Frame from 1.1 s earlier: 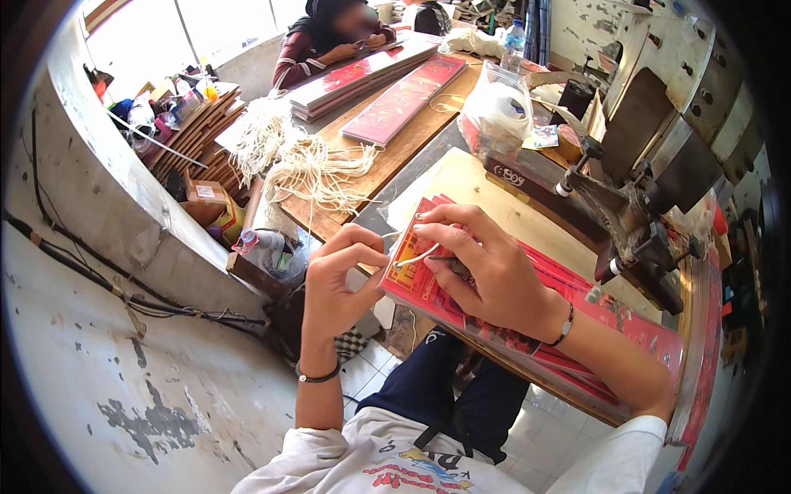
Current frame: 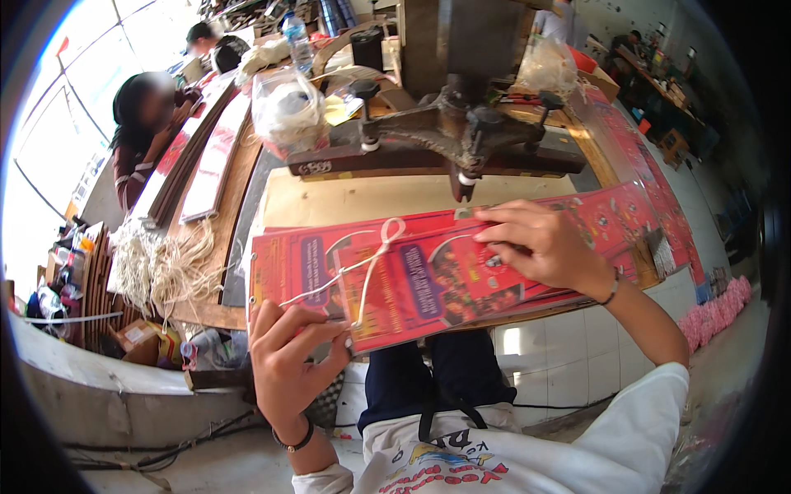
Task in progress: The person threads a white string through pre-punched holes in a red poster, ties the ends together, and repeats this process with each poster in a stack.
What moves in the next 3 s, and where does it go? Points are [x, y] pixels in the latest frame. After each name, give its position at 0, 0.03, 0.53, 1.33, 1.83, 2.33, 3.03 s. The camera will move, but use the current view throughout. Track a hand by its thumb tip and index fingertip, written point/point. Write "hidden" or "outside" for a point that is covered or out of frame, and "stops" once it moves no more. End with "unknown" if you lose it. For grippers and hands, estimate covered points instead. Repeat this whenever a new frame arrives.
red printed poster: [492, 262] [501, 260] [526, 243] [536, 273] [533, 251] [517, 252] [517, 252]
white string: [377, 257] [389, 260] [371, 276] [403, 267] [368, 248] [363, 230] [387, 248]
small dark hand tool: hidden hidden [503, 207] [448, 178] [433, 193] [411, 194] [400, 207]
left hand: [331, 335]/[332, 328] [327, 333]/[327, 326] [333, 234]/[326, 234] [374, 267]/[398, 258] [364, 247]/[377, 237] [351, 186]/[367, 157] [351, 215]/[355, 198]
right hand: [498, 250]/[487, 235] [506, 247]/[495, 234] [475, 218]/[469, 203] [414, 209]/[421, 190] [395, 219]/[404, 209] [376, 202]/[378, 189] [363, 223]/[365, 211]

